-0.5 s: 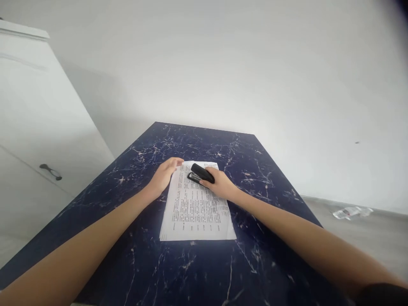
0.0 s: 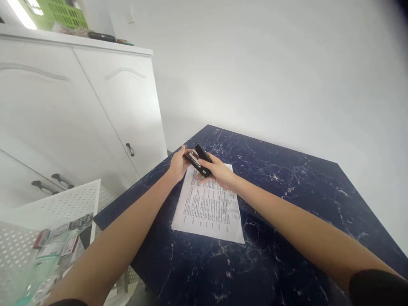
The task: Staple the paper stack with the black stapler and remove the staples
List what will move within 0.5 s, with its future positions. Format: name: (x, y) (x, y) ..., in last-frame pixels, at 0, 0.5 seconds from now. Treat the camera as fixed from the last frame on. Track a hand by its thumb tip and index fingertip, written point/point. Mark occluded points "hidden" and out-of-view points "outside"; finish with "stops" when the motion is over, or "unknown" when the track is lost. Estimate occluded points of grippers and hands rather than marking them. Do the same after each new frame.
black stapler: (200, 161) (199, 171)
printed paper stack: (209, 202) (203, 196)
right hand: (198, 160)/(196, 157) (205, 171)/(198, 165)

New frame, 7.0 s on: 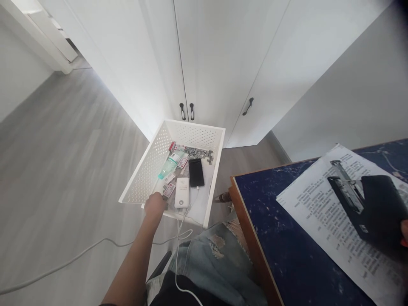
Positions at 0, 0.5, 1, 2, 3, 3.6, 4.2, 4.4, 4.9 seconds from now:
strip of staples: hidden hidden (299, 192) outside hidden hidden outside stops
left hand: (163, 202)/(162, 201) (168, 183)/(169, 185) (293, 194)/(276, 186) outside unknown

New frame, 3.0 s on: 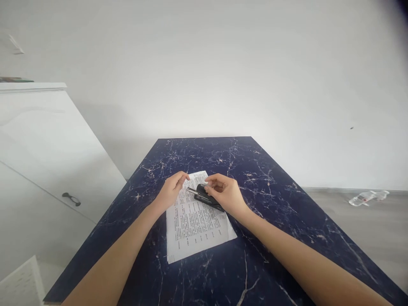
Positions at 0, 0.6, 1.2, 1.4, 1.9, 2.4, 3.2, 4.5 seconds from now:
black stapler: (207, 197) (207, 197) (207, 197) (207, 197) (207, 194) (207, 195) (207, 194) (169, 207)
strip of staples: (207, 183) (206, 182) (199, 188) hidden hidden hidden hidden hidden
left hand: (184, 175)/(187, 180) (166, 173)/(167, 170) (199, 192)/(203, 185) (197, 189)/(202, 185) (195, 190)/(198, 189) (195, 192)/(198, 191) (192, 194)/(199, 193) (133, 164)/(136, 168)
right hand: (206, 186)/(206, 184) (209, 184)/(206, 182) (202, 192)/(202, 190) (203, 192)/(202, 189) (207, 198)/(206, 194) (207, 198)/(207, 196) (207, 199)/(206, 196) (170, 218)/(169, 213)

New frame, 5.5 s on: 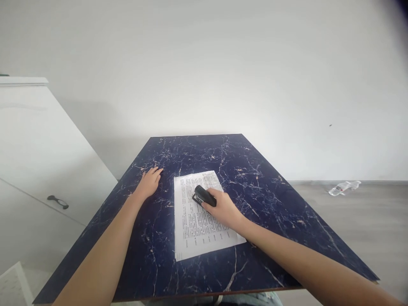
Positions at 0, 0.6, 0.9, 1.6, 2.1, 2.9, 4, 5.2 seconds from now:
black stapler: (204, 197) (208, 191) (208, 193) (205, 191) (198, 187) (200, 189) (207, 190) (204, 189)
left hand: (159, 174)/(162, 169) (179, 172)/(188, 175) (178, 172)/(188, 176) (179, 173)/(188, 177) (188, 178)/(191, 174) (198, 183)/(197, 177) (151, 181)/(154, 176) (189, 190)/(193, 191)
right hand: (204, 203)/(205, 202) (218, 186)/(206, 181) (223, 191)/(207, 186) (210, 198)/(203, 191) (208, 193)/(193, 191) (198, 203)/(197, 189) (247, 167)/(246, 169) (206, 194)/(204, 189)

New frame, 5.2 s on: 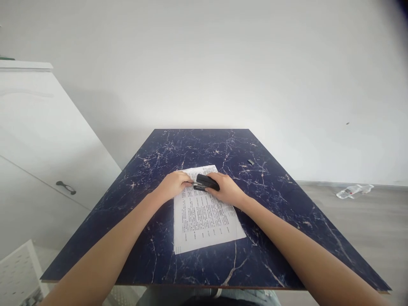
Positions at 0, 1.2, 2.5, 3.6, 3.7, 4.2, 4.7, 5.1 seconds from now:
black stapler: (206, 183) (205, 183) (205, 182) (204, 185) (205, 186) (203, 186) (231, 166) (228, 173)
printed paper stack: (205, 211) (205, 211) (205, 211) (205, 211) (205, 211) (205, 211) (203, 207) (192, 183)
left hand: (191, 183)/(195, 184) (184, 168)/(189, 168) (194, 183)/(195, 182) (201, 192)/(204, 177) (200, 191)/(203, 175) (200, 189)/(200, 175) (188, 180)/(182, 179) (179, 164)/(177, 158)
right hand: (208, 188)/(206, 183) (209, 188)/(209, 184) (209, 189)/(210, 185) (205, 195)/(203, 185) (206, 193)/(204, 184) (208, 195)/(205, 186) (236, 171)/(237, 167) (233, 179)/(231, 175)

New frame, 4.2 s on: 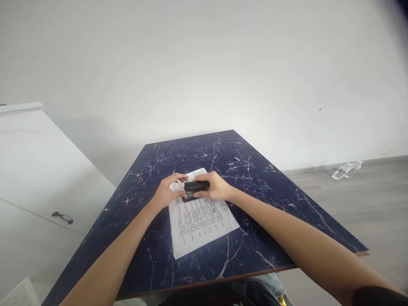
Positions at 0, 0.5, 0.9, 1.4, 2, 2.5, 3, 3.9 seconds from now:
black stapler: (196, 190) (221, 166) (219, 175) (216, 183) (209, 187) (208, 189) (208, 190) hidden
printed paper stack: (200, 213) (200, 210) (185, 189) (182, 189) stops
left hand: (189, 192)/(188, 179) (179, 186)/(175, 187) (168, 173)/(166, 168) (164, 171)/(163, 167) stops
right hand: (195, 196)/(192, 188) (223, 170)/(223, 167) (220, 178)/(218, 174) (216, 190)/(212, 186) (204, 176)/(210, 187) (205, 178)/(211, 188) (205, 179)/(211, 188) (201, 183)/(208, 188)

